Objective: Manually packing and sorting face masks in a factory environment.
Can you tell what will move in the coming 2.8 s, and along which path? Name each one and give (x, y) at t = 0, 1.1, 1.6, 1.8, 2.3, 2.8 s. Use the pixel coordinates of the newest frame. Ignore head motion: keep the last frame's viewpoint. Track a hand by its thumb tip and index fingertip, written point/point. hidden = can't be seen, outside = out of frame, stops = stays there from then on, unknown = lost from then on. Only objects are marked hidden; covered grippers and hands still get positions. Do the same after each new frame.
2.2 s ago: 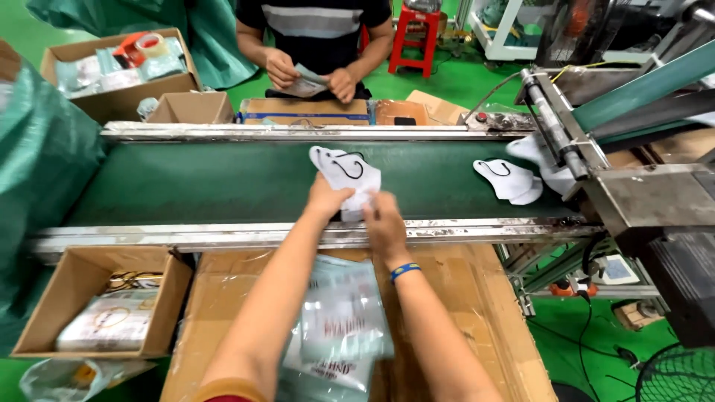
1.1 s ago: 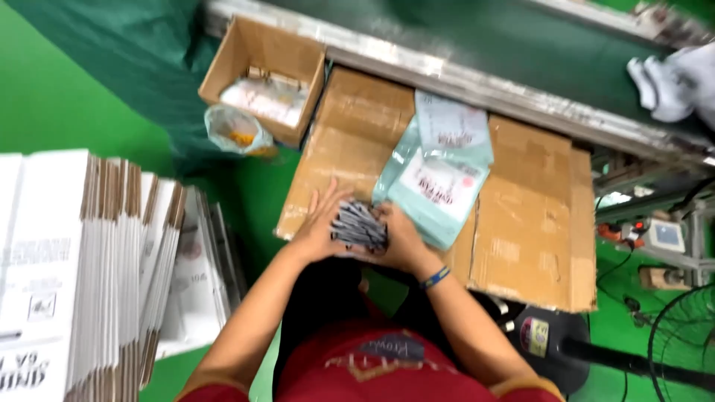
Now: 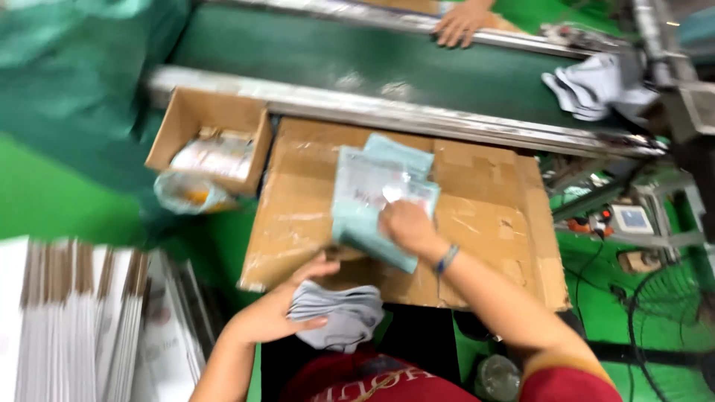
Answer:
stack of white face masks: (338, 315) (320, 298) (356, 264) (355, 278) (377, 357) (388, 355)
teal plastic mask pouch: (378, 192) (345, 259) (360, 266) (358, 284) (388, 354) (409, 357)
left hand: (327, 321)/(339, 276) (311, 306)/(318, 285) (319, 278)/(322, 264) (313, 317)/(323, 309) (352, 342)/(350, 317) (369, 339)/(370, 323)
right hand: (384, 224)/(388, 222) (356, 260)/(347, 255) (320, 301)/(320, 288) (324, 322)/(323, 298) (378, 345)/(374, 323) (413, 336)/(393, 326)

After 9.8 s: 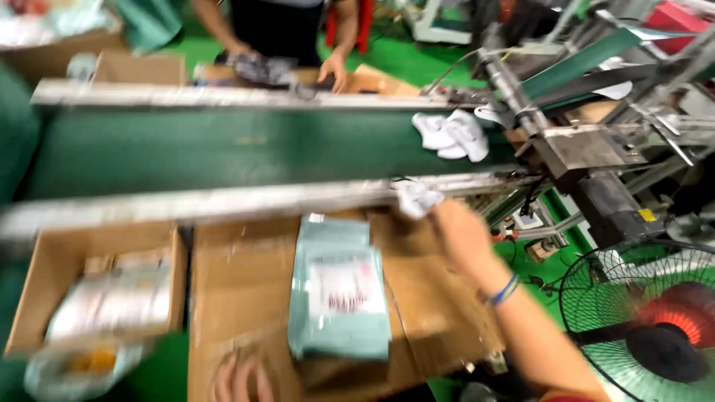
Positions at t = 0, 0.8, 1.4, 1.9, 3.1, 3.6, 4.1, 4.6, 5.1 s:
white face mask with black loops: (418, 198) (353, 319) (369, 313) (141, 258) (140, 279) stops
stack of white face masks: (451, 134) (451, 134) (451, 134) (451, 134) (405, 146) (418, 148) (379, 219) (370, 258) (307, 389)
white face mask with black loops: hidden hidden hidden hidden (435, 139) (435, 139) (424, 154) hidden hidden
left hand: (270, 400)/(258, 371) (314, 368)/(325, 356) (352, 369)/(310, 341) (116, 265)/(92, 258) (324, 212)/(315, 194) (420, 171)/(396, 139) (369, 239)/(330, 188) (374, 287)/(361, 264) outside/(282, 351)
right hand: (436, 221)/(435, 211) (419, 295)/(415, 289) (387, 321)/(372, 313) (396, 323)/(384, 322) (416, 165)/(425, 163) (424, 172)/(425, 167) (424, 159)/(426, 160) (392, 285)/(375, 271) (343, 396)/(327, 323)

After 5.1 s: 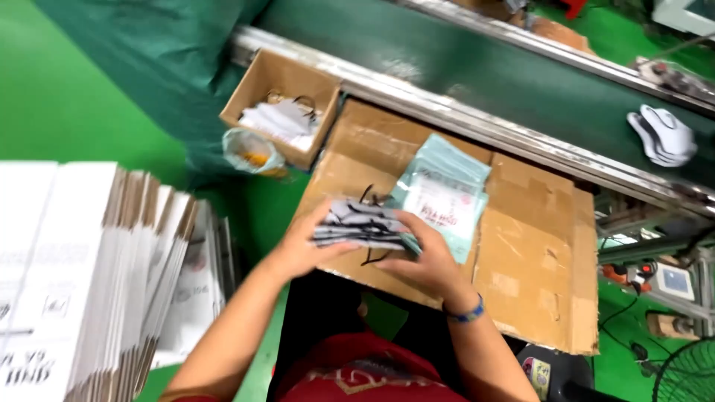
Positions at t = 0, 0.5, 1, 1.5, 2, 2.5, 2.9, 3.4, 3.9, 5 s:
stack of white face masks: (360, 226) (313, 224) (342, 235) (372, 231) (384, 215) (338, 247) (368, 232) (343, 212) (426, 286) (435, 262)
teal plastic mask pouch: (442, 210) (442, 210) (442, 210) (442, 210) (442, 210) (442, 210) (442, 210) (442, 210) (452, 208) (435, 256)
left hand: (354, 246)/(352, 201) (336, 243)/(330, 201) (328, 252)/(349, 203) (296, 77)/(292, 77) (368, 204)/(364, 195) (341, 260)/(348, 222) (329, 284)/(334, 221) (312, 236)/(320, 219) (413, 287)/(409, 262) (415, 238)/(428, 243)
right hand: (382, 259)/(395, 201) (345, 241)/(363, 200) (355, 259)/(359, 227) (395, 252)/(392, 234) (407, 220)/(390, 209) (346, 264)/(349, 231) (353, 276)/(352, 251) (437, 246)/(436, 236) (438, 231)/(443, 223) (406, 263)/(407, 237)

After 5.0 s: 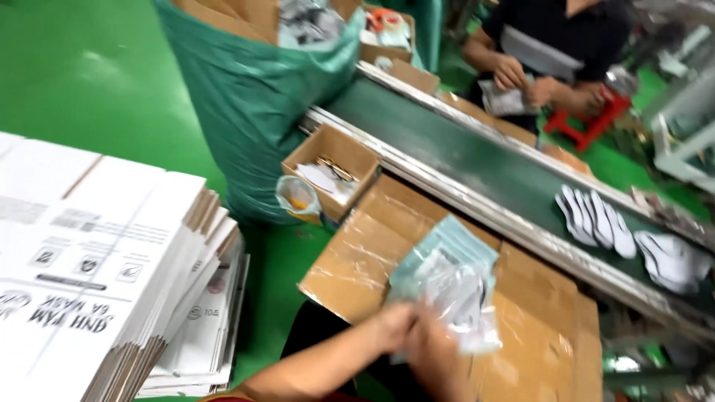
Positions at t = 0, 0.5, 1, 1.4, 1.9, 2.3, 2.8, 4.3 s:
teal plastic mask pouch: (452, 307) (447, 348) (452, 361) (473, 370) (486, 372) (472, 371) (477, 376) hidden
stack of white face masks: (673, 261) (673, 261) (673, 261) (673, 261) (673, 261) (673, 261) (673, 261) (529, 197)
left hand: (428, 303)/(439, 310) (435, 347)/(442, 331) (443, 364)/(438, 349) (447, 363)/(439, 346) (431, 344)/(414, 332) (432, 354)/(423, 344) (431, 357)/(418, 347) (508, 187)/(473, 182)

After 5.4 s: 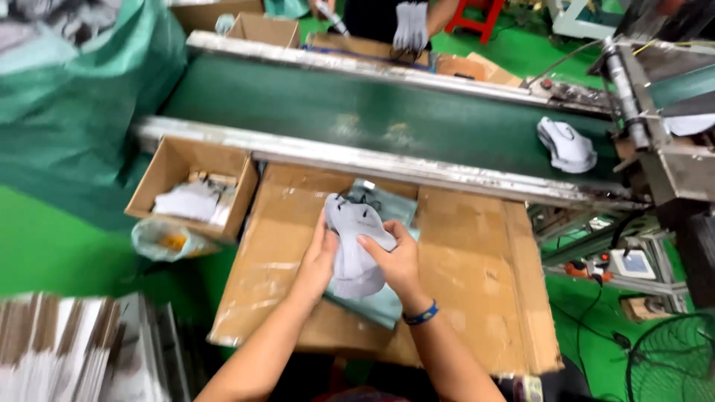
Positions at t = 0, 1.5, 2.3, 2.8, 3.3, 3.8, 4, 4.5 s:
stack of white face masks: (357, 246) (308, 310) (371, 356) (372, 344) (378, 283) (385, 364) outside (399, 392)
teal plastic mask pouch: (380, 290) (380, 290) (380, 290) (377, 276) (379, 296) (349, 396) outside outside
left hand: (338, 240)/(327, 208) (300, 337)/(286, 299) (342, 355)/(354, 334) (350, 351)/(360, 332) (354, 305)/(360, 293) outside/(376, 393) (353, 380)/(345, 360) (376, 369)/(361, 365)
right hand: (360, 240)/(373, 230) (311, 343)/(299, 320) (377, 300)/(374, 292) (377, 282)/(366, 277) (355, 313)/(357, 277) outside/(359, 371) (389, 373)/(379, 361) (419, 353)/(417, 349)

